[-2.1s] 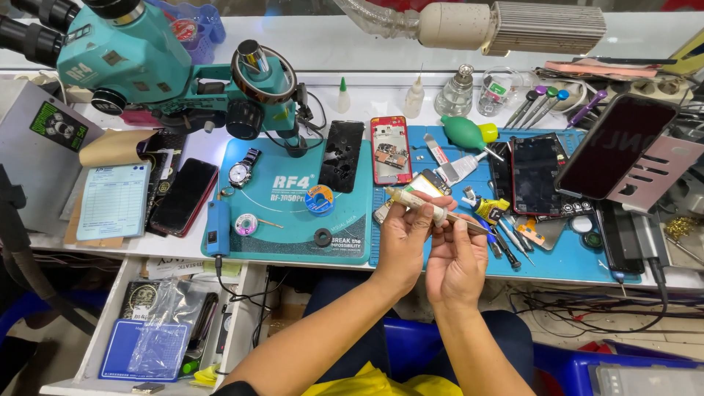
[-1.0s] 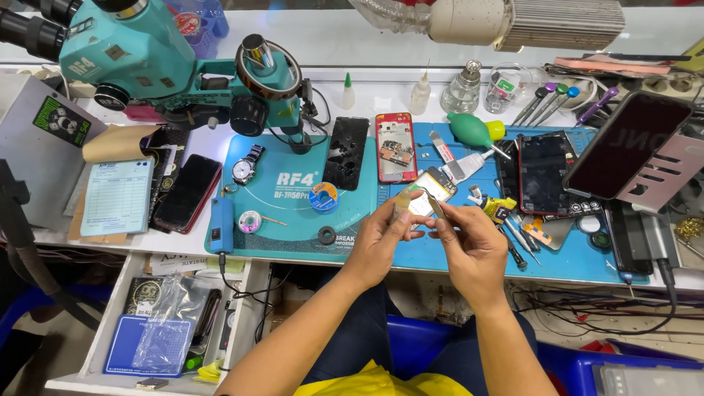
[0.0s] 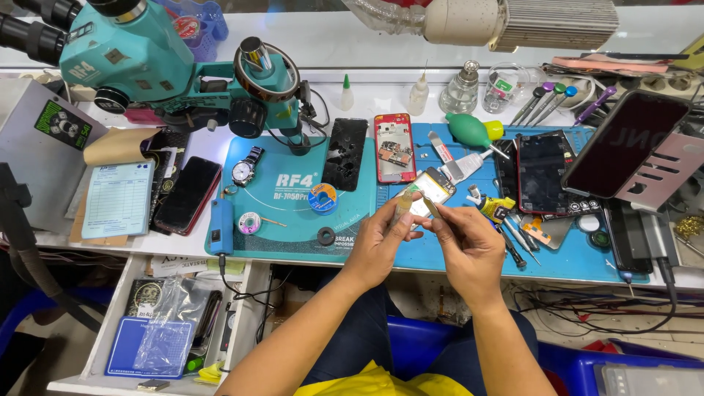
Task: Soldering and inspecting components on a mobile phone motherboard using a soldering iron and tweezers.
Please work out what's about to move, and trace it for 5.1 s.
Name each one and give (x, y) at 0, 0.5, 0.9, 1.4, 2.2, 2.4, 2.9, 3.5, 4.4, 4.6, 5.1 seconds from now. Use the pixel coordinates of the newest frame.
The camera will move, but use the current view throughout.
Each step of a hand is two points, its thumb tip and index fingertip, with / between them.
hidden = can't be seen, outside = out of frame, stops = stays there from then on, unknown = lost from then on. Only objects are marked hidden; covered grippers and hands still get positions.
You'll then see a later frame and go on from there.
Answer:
opened phone with exposed battery: (421, 197) (421, 197) (421, 197) (421, 197) (421, 197) (421, 197) (425, 205) (440, 199) (408, 161) (406, 160) (402, 156)
small brownish flux bottle: (401, 206) (399, 206) (384, 88) (380, 93) stops
long metal tweezers: (433, 210) (448, 206) (476, 210) (475, 210) (480, 220) (482, 220) (483, 222) (486, 221) (550, 216) (517, 211) (512, 205)
orange and blue solder spool: (321, 198) (321, 198) hidden hidden (322, 200) (308, 192) (299, 183) stops
left hand: (411, 213)/(423, 191) (405, 208)/(420, 189) (392, 98)/(381, 88) (386, 100)/(382, 99) (344, 234)/(349, 216) (321, 213)/(323, 202) (421, 227)/(399, 204) (435, 217)/(415, 197) (399, 178)/(375, 153) (403, 179)/(380, 154) (406, 180)/(383, 150)
right hand: (437, 219)/(437, 203) (448, 217)/(450, 200) (470, 225)/(473, 209) (466, 227)/(471, 213) (474, 232)/(478, 219) (475, 232)/(479, 219) (478, 230)/(482, 217) (480, 230)/(486, 217) (518, 205)/(525, 187) (489, 197)/(494, 194) (483, 191)/(486, 191)

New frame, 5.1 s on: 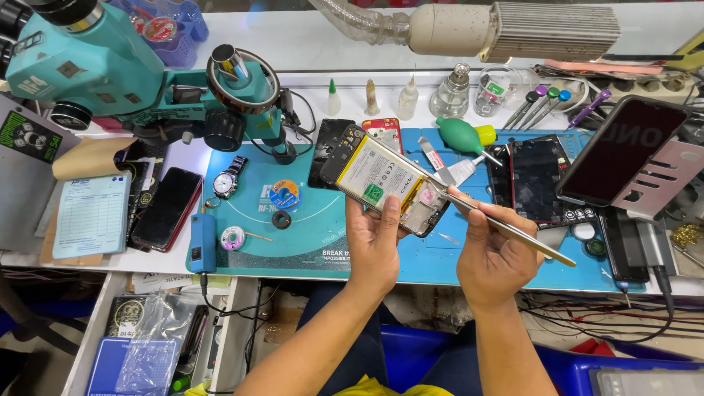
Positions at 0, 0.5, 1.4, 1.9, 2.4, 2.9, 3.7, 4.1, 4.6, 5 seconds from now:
opened phone with exposed battery: (386, 180) (387, 182) (386, 183) (385, 184) (373, 179) (346, 186) (350, 184) (377, 223) (408, 242) (414, 246)
long metal tweezers: (506, 228) (513, 229) (516, 230) (524, 232) (533, 235) (444, 191) (448, 223) stops
black corded soldering iron: hidden hidden hidden hidden hidden hidden outside (661, 257) (565, 302) (485, 277)
left hand: (393, 198)/(368, 164) (392, 201)/(368, 167) (392, 200)/(369, 168) (391, 202)/(367, 169) (373, 195)/(352, 167) (344, 192)/(326, 173) (353, 197)/(336, 173) (380, 227)/(373, 206) (414, 259)/(377, 228) (404, 267)/(384, 234)
right hand: (476, 211)/(478, 210) (473, 212)/(475, 209) (470, 210)/(473, 209) (470, 212)/(472, 211) (488, 210)/(494, 203) (456, 222)/(447, 197) (697, 238)/outside outside (555, 271)/(570, 278) (470, 257)/(474, 232)

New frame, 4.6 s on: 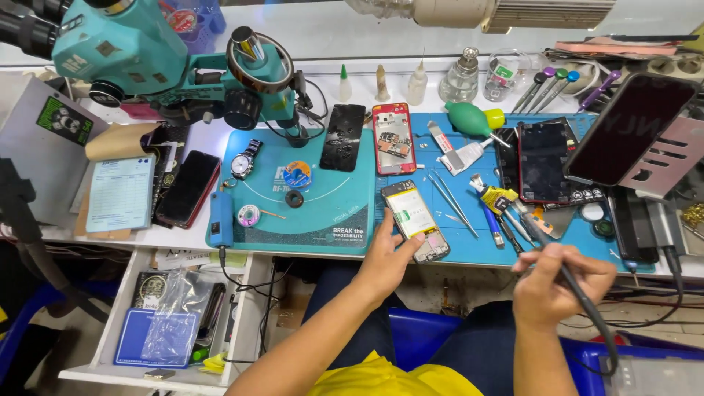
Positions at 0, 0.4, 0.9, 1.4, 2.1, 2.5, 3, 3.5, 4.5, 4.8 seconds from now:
black corded soldering iron: (567, 275) (489, 253) (482, 226) (484, 230) (465, 221) (466, 223) (463, 224) (460, 224) (436, 211) (452, 220)
left hand: (420, 236)/(385, 209) (410, 243)/(391, 214) (377, 204)/(375, 204) (375, 206)/(375, 206) (378, 199)/(377, 203) (376, 201)/(375, 204) (377, 202)/(376, 204) (378, 203)/(377, 206) (408, 260)/(407, 271) (406, 253)/(421, 268)
right hand: (557, 245)/(573, 253) (475, 234)/(479, 210) (477, 216)/(463, 205) (470, 216)/(457, 209) (449, 208)/(433, 205) (446, 210)/(430, 207) (445, 210)/(430, 208) (442, 212)/(427, 210) (404, 238)/(422, 209) (411, 251)/(435, 214)

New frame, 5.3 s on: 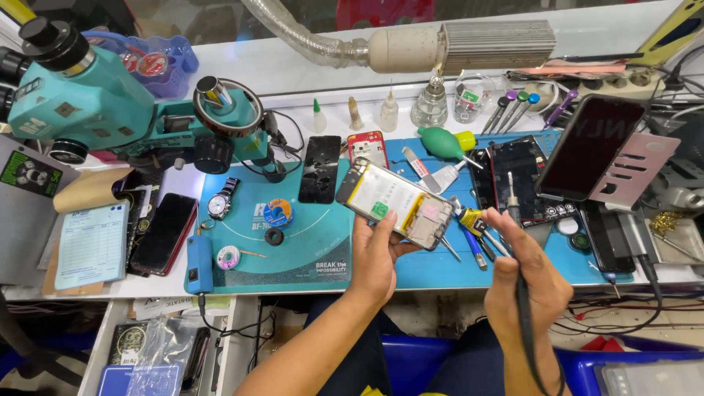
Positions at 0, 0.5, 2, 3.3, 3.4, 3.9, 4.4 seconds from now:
black corded soldering iron: (519, 259) (481, 257) (488, 252) (487, 251) (487, 251) (491, 255) (486, 251)
left hand: (392, 217)/(381, 193) (399, 209)/(377, 178) (403, 213)/(380, 180) (404, 217)/(381, 187) (404, 217)/(382, 187) (399, 216)/(378, 185) (398, 219)/(375, 189)
right hand: (496, 255)/(501, 218) (462, 239)/(474, 232) (471, 230)/(472, 233) (469, 226)/(467, 234) (470, 226)/(468, 235) (472, 233)/(477, 226) (466, 232)/(470, 228)

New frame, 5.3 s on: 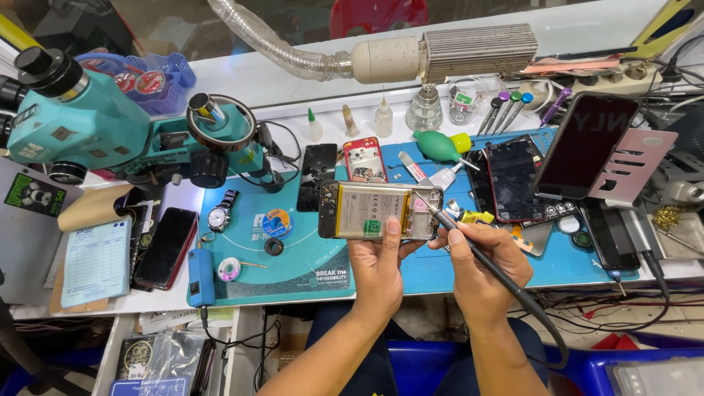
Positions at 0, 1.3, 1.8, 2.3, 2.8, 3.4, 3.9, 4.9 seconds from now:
opened phone with exposed battery: (380, 211) (378, 211) (377, 211) (378, 212) (377, 212) (404, 249) (396, 255) (406, 246)
black corded soldering iron: (481, 254) (469, 260) (468, 260) (467, 259) (467, 261) (625, 277) outside hidden
left hand: (391, 224)/(369, 195) (390, 223)/(368, 194) (389, 224)/(368, 195) (390, 224)/(365, 194) (389, 224)/(365, 194) (402, 250)/(402, 235) (390, 250)/(397, 231) (370, 238)/(374, 224)
right hand: (455, 233)/(458, 230) (441, 239)/(448, 235) (441, 239)/(447, 237) (439, 240)/(445, 235) (440, 240)/(446, 237) (613, 242)/(632, 238) outside/(699, 218) (617, 284)/(611, 275)

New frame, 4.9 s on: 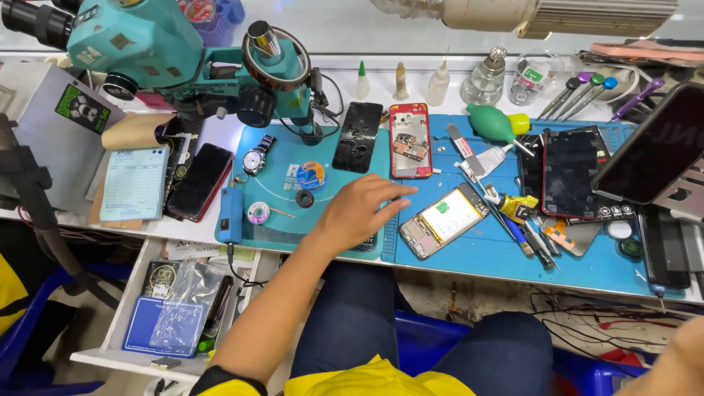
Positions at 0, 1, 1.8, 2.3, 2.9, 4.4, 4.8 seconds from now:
opened phone with exposed battery: (444, 220) (427, 229) (431, 230) (430, 228) (429, 225) (434, 235) (433, 234)
black corded soldering iron: hidden (445, 217) (460, 229) (453, 232) (456, 233) (430, 229) (437, 223)
left hand: (408, 205)/(415, 192) (347, 207)/(343, 196) (379, 217)/(377, 221) (389, 224)/(388, 226) (404, 229)/(402, 228) (384, 191)/(383, 193) (387, 188)/(386, 190)
right hand: (656, 300)/(651, 290) (453, 245)/(434, 222) (426, 234)/(441, 223) (414, 221)/(432, 221) (420, 220)/(439, 226) (398, 222)/(413, 223) (403, 211)/(420, 217)

